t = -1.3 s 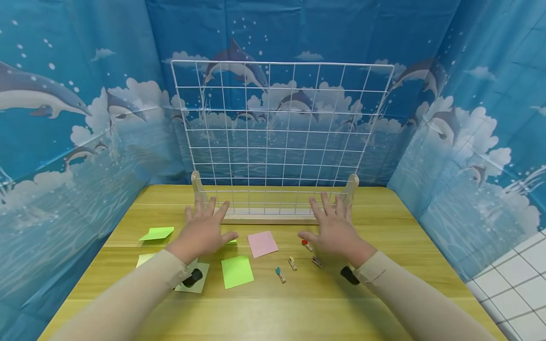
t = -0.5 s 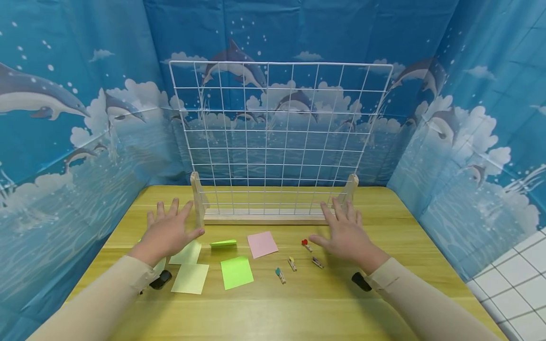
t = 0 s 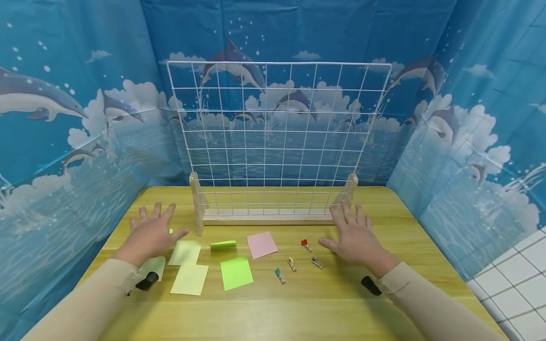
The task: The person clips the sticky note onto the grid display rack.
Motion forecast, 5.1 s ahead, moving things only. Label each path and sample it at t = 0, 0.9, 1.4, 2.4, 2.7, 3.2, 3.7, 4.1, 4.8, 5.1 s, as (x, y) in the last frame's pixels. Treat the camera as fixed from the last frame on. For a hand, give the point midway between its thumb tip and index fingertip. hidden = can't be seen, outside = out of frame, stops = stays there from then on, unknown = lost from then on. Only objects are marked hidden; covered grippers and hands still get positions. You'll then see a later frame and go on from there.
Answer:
green sticky note: (171, 231) (171, 231) (171, 231) (171, 231) (171, 231) (171, 231) (160, 235) stops
left hand: (191, 216) (169, 216) (162, 217) (158, 223) (158, 226) (160, 229) (159, 231) (157, 232) (160, 229) (160, 228)
right hand: (332, 221) (347, 229) (351, 234) (364, 246) (367, 248) (370, 251) (369, 252) (369, 252) stops

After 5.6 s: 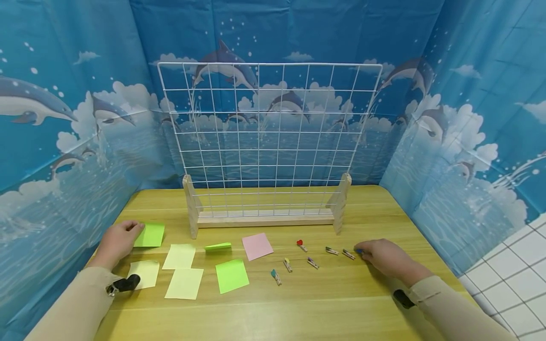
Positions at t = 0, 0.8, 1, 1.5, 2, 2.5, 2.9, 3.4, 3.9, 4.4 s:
green sticky note: (149, 236) (169, 204) (177, 195) (190, 181) (197, 169) (204, 165) (207, 164) (213, 163) (216, 162) (218, 164)
wooden clip with blue heart: (360, 251) (361, 252) (362, 251) (363, 251) (366, 248) (366, 243) (353, 245) (339, 243) (326, 243) (308, 226)
left hand: (151, 224) (167, 195) (174, 185) (186, 169) (193, 157) (200, 151) (205, 151) (211, 150) (214, 148) (216, 150)
right hand: (366, 254) (368, 254) (369, 254) (370, 255) (370, 251) (369, 247) (359, 245) (347, 243) (334, 242) (316, 224)

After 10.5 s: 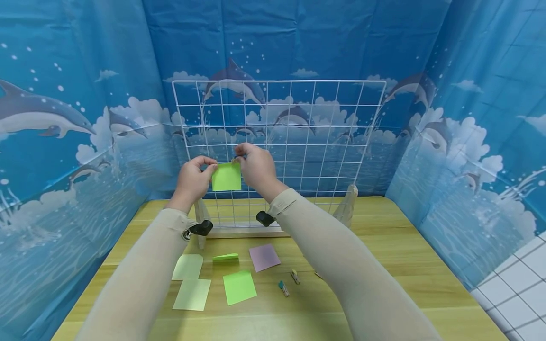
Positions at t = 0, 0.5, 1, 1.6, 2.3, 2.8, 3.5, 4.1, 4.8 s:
left hand: (226, 164) (226, 164) (226, 164) (228, 164) (227, 164) (226, 164) (212, 169) (209, 187) (215, 204)
right hand: (244, 154) (242, 155) (243, 154) (242, 156) (241, 156) (249, 161) (281, 178) (294, 190) (308, 205)

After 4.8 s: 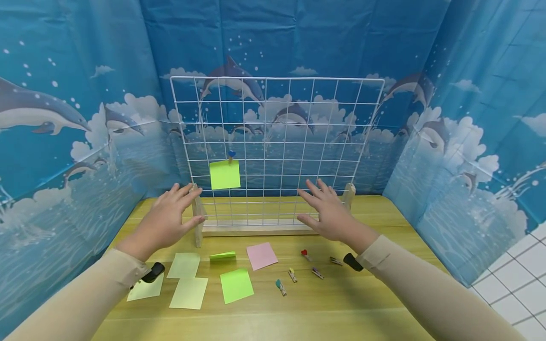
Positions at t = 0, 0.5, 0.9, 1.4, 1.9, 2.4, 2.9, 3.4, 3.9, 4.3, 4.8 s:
left hand: (212, 203) (215, 212) (218, 222) (222, 230) (225, 236) (229, 240) (229, 246) (229, 254) (228, 257) (227, 261) (227, 262)
right hand: (306, 203) (315, 213) (322, 220) (327, 228) (335, 238) (340, 245) (344, 249) (347, 254) (349, 258) stops

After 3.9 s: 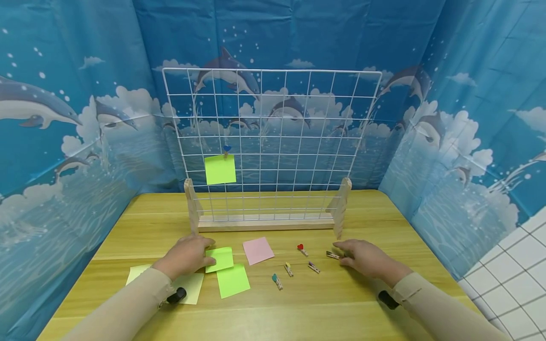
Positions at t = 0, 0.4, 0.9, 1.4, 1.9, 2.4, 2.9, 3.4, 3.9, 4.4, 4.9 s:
green sticky note: (219, 260) (219, 260) (220, 261) (220, 261) (220, 261) (219, 261) (220, 260) (221, 258) (218, 255) (223, 246) (233, 230)
wooden clip with green heart: (333, 255) (333, 255) (333, 255) (332, 254) (331, 254) (331, 255) (331, 255) (331, 251) (334, 246) (332, 245) (327, 243)
left hand: (224, 252) (223, 256) (224, 257) (222, 258) (223, 258) (223, 254) (223, 250) (224, 246) (225, 241) (227, 233) (235, 217)
right hand: (344, 252) (344, 255) (342, 256) (341, 256) (337, 256) (338, 257) (338, 255) (339, 252) (336, 247) (335, 248) (335, 241)

